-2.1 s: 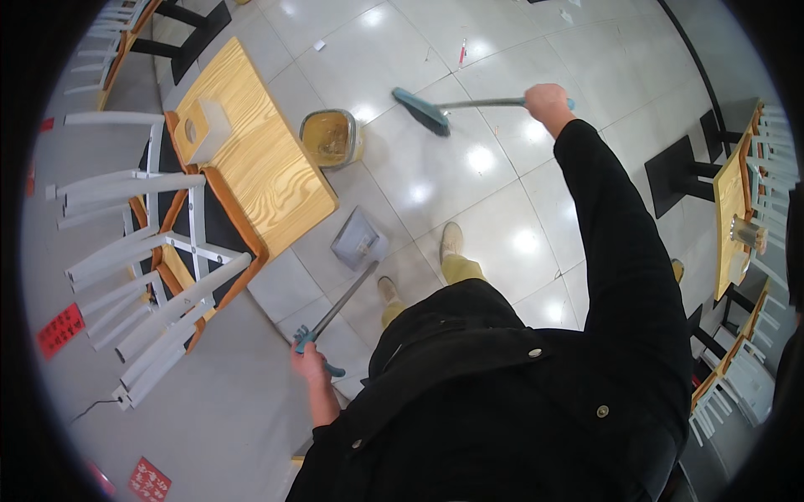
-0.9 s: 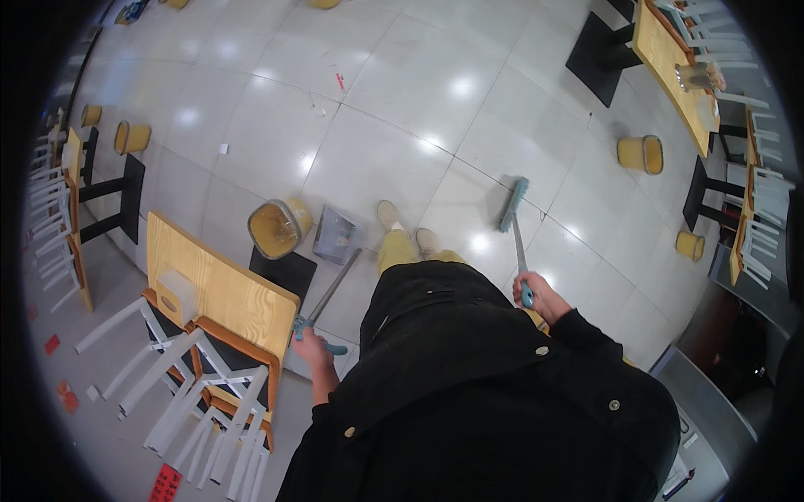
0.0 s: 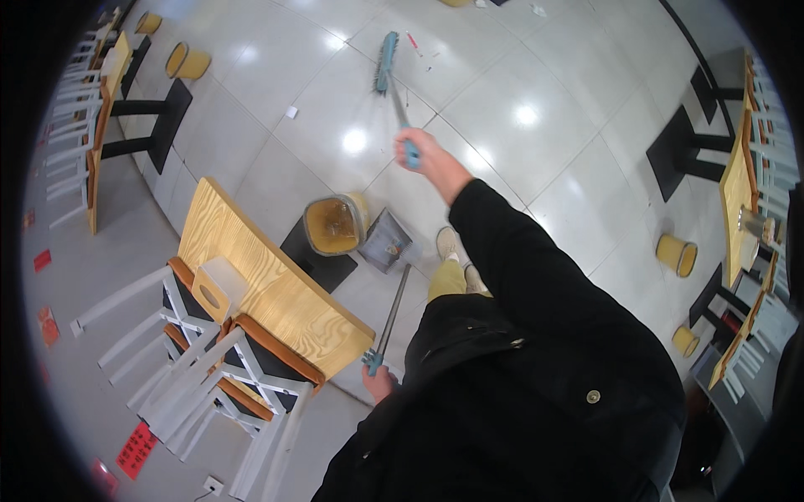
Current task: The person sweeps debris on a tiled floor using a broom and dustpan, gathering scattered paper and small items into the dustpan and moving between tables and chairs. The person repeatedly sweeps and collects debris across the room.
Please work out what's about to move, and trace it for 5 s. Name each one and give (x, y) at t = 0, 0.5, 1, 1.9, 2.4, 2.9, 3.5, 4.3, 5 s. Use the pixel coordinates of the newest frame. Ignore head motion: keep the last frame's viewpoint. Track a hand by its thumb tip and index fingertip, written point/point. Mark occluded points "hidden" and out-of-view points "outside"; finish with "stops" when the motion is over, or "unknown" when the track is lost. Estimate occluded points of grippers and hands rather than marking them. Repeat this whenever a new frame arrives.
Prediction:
teal broom with metal handle: (387, 64) (518, 165) (559, 171) (584, 91) (609, 103) outside (695, 137) (682, 76) (708, 81)
gray long-handled dustpan: (386, 242) (382, 246) (413, 230) (455, 128) (452, 87) (465, 76) (528, 66) (615, 44) (624, 32)
thin red wrapper: (412, 40) (400, 27) (400, 27) (400, 27) (400, 27) (400, 27) hidden hidden hidden
left hand: (382, 367)/(377, 362) (388, 352)/(386, 354) (402, 343)/(399, 346) (414, 236)/(411, 240) (402, 164)/(400, 169) (395, 140)/(401, 153) (466, 83)/(473, 97) (587, 31)/(591, 39) (610, 21)/(613, 28)
right hand: (396, 136)/(405, 139) (557, 295)/(561, 297) (517, 200)/(522, 201) (623, 240)/(623, 239) (578, 135)/(579, 136) (546, 71)/(548, 77) (673, 167)/(673, 170) (672, 101)/(672, 103) (695, 87)/(692, 87)

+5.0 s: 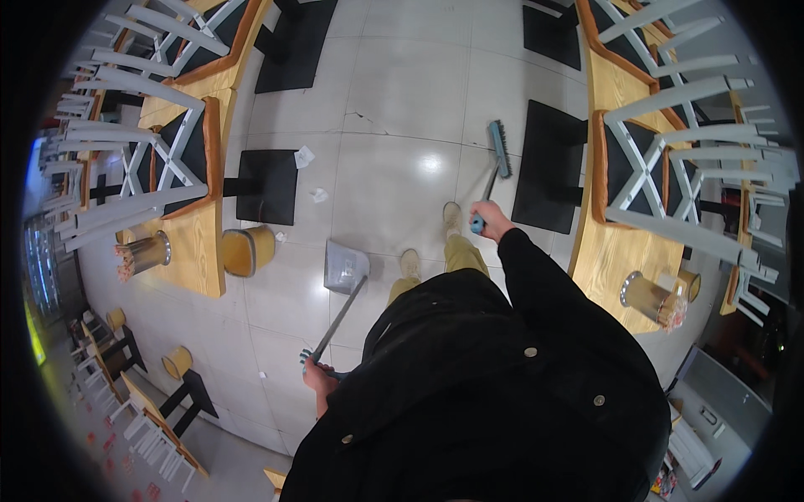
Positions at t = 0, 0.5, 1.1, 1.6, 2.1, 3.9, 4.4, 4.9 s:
teal broom with metal handle: (499, 149) (412, 103) (570, 50) (451, 27) outside outside outside outside
gray long-handled dustpan: (345, 269) (368, 221) (391, 124) (384, 85) (378, 62) (370, 6) outside outside
left hand: (309, 357)/(315, 362) (327, 312)/(335, 319) (338, 223)/(343, 229) (335, 154)/(340, 158) (341, 128)/(347, 134) (355, 34)/(362, 35) (365, 19)/(372, 20) outside
right hand: (471, 211)/(473, 207) (490, 186)/(482, 180) (547, 74)/(551, 75) (486, 98)/(486, 94) (509, 14)/(503, 15) outside outside outside

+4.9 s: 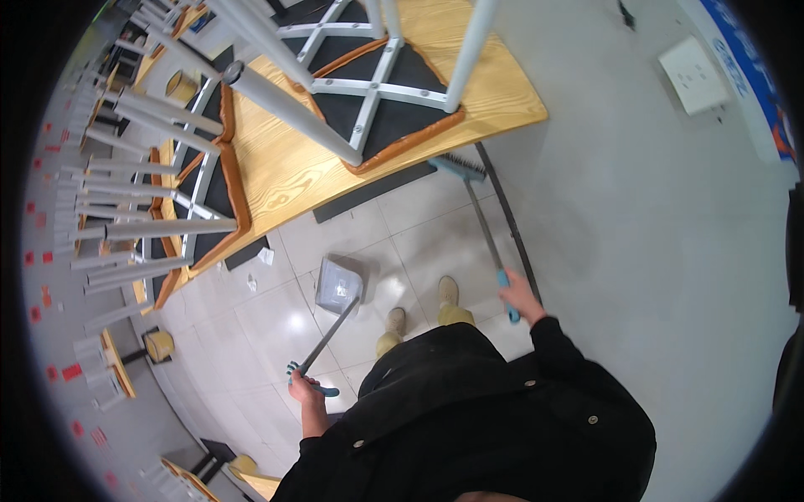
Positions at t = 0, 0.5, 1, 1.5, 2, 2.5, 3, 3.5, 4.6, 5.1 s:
teal broom with metal handle: (459, 168) (451, 176) (375, 241) (251, 291) (333, 282) (327, 303) (207, 339) (206, 312) (229, 264) (239, 269)
gray long-handled dustpan: (339, 286) (339, 291) (301, 329) (277, 362) (269, 388) (245, 387) (229, 377) (230, 380) (222, 362) (221, 360)
left hand: (296, 369)/(300, 373) (313, 393)/(317, 396) (304, 411)/(307, 413) (299, 429)/(303, 431) (297, 445)/(300, 445) (267, 441)/(271, 443) (250, 436)/(252, 437) (247, 433)/(250, 435) (237, 426)/(240, 427) (234, 420)/(236, 422)
right hand: (500, 291)/(502, 269) (473, 233)/(470, 226) (388, 307)/(390, 303) (298, 322)/(299, 319) (374, 317)/(378, 315) (332, 343)/(335, 342) (223, 374)/(225, 372) (258, 360)/(258, 349) (274, 315)/(277, 303) (282, 323)/(285, 309)

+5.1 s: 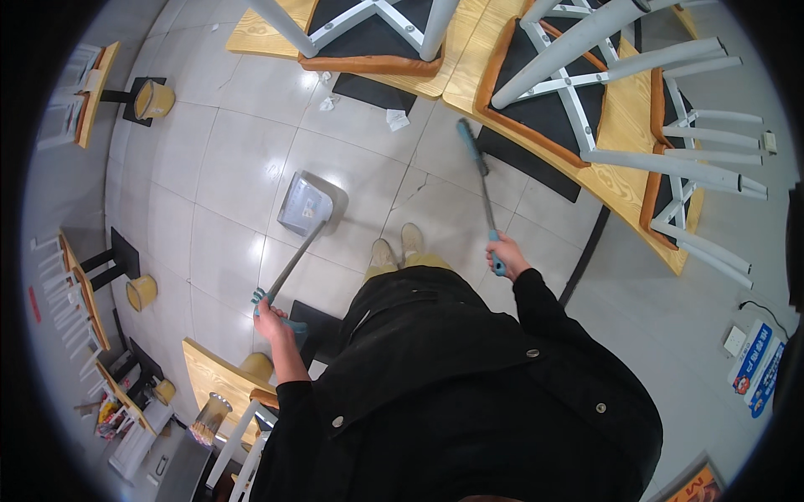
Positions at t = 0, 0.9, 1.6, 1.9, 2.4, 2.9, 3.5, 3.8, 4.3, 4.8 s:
teal broom with metal handle: (472, 148) (340, 136) (323, 166) (251, 127) (260, 83) (270, 71) (221, 101) (194, 77) (231, 174) (218, 183)
gray long-handled dustpan: (306, 205) (261, 199) (205, 209) (194, 214) (177, 202) (154, 165) (148, 126) (147, 122) (147, 120) (141, 135)
large crumpled white tissue: (397, 119) (328, 119) (286, 132) stops
crumpled stained white tissue: (327, 103) (327, 103) (327, 103) (327, 103) (327, 103) (327, 103) (327, 103) (186, 83) (250, 72) (250, 72)
small crumpled white tissue: (325, 77) (325, 77) (325, 77) (325, 77) (325, 77) (297, 74) (207, 86) (188, 83) (265, 56) (265, 56)
left hand: (265, 299)/(267, 304) (231, 292)/(232, 294) (191, 294)/(193, 295) (185, 298)/(187, 298) (164, 279)/(167, 281) (132, 235)/(134, 237) (115, 188)/(118, 190) (114, 174)/(115, 175) (107, 170)/(108, 172) (98, 180)/(98, 184)
right hand: (489, 250)/(489, 235) (369, 226)/(373, 218) (300, 194)/(305, 195) (245, 173)/(250, 173) (279, 178)/(289, 158) (262, 138)/(275, 131) (204, 143)/(203, 143) (176, 149)/(182, 145) (206, 220)/(208, 222) (194, 169)/(197, 170)

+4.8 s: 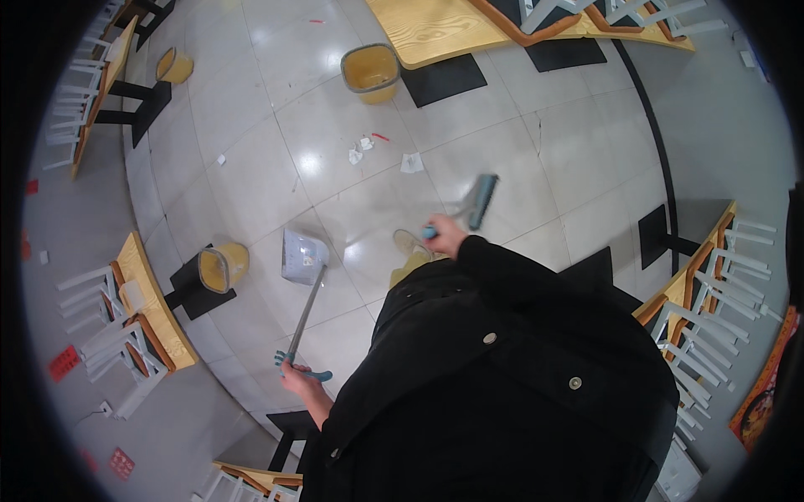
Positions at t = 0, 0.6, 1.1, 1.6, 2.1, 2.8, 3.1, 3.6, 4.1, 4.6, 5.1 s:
teal broom with metal handle: (481, 202) (324, 121) (352, 187) (265, 115) (274, 113) (266, 225) (311, 266) (291, 166) (265, 62) (256, 140) (264, 192)
gray long-handled dustpan: (304, 257) (294, 257) (242, 241) (221, 240) (223, 250) (245, 291) (272, 317) (291, 290) (261, 215) (236, 213) (250, 244)
large crumpled white tissue: (412, 162) (314, 129) (237, 129) (237, 129) (237, 129) (237, 129) (237, 129) (237, 129) (282, 38) (308, 32) (308, 32)
crumpled stained white tissue: (356, 156) (356, 156) (356, 156) (356, 156) (356, 156) (356, 156) (356, 156) (356, 156) (293, 53) (301, 50) (301, 50)
small crumpled white tissue: (367, 143) (367, 143) (367, 143) (367, 143) (367, 143) (367, 143) (367, 143) (367, 143) (284, 53) (290, 50) (290, 50)
thin red wrapper: (381, 137) (297, 128) (265, 133) (265, 133) (265, 133) (265, 133) (265, 133) (265, 133) (253, 68) (271, 61) (271, 61)
left hand: (285, 360)/(289, 363) (281, 365)/(285, 368) (229, 333)/(232, 334) (219, 338)/(222, 337) (234, 344)/(236, 345) (295, 378)/(298, 378) (331, 391)/(335, 391) (336, 360)/(344, 360) (299, 310)/(306, 310) (279, 311)/(284, 310) (287, 324)/(292, 324)
right hand: (430, 220)/(432, 220) (359, 193)/(364, 192) (329, 218)/(334, 219) (243, 138)/(246, 138) (328, 172)/(329, 171) (366, 146)/(371, 140) (352, 176)/(358, 171) (325, 61)/(331, 60) outside (307, 38)/(312, 32) (293, 105)/(298, 106)

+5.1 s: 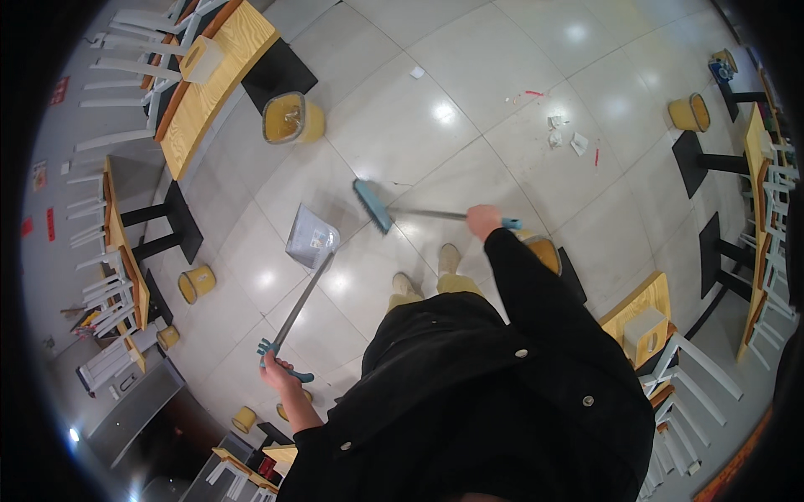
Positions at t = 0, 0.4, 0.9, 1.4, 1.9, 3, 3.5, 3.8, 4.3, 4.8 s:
teal broom with metal handle: (373, 206) (486, 133) (389, 125) (304, 171) (405, 63) (465, 76) (323, 52) (291, 73) (372, 29) (298, 13)
gray long-handled dustpan: (312, 238) (313, 234) (304, 195) (263, 205) (280, 172) (308, 118) (294, 124) (282, 120) (285, 96) (295, 64)
left hand: (271, 352)/(273, 353) (268, 339)/(270, 340) (249, 299)/(251, 302) (231, 309)/(233, 312) (238, 273)/(240, 275) (242, 210)/(243, 215) (243, 207)/(243, 213) (232, 205)/(233, 212) (232, 172)/(232, 180) (238, 131)/(237, 140)
right hand: (477, 217)/(477, 220) (588, 190)/(595, 192) (523, 200)/(534, 203) (398, 160)/(402, 164) (516, 111)/(528, 118) (575, 139)/(584, 148) (443, 59)/(455, 61) (369, 46)/(378, 47) (463, 50)/(480, 58) (389, 13)/(400, 17)

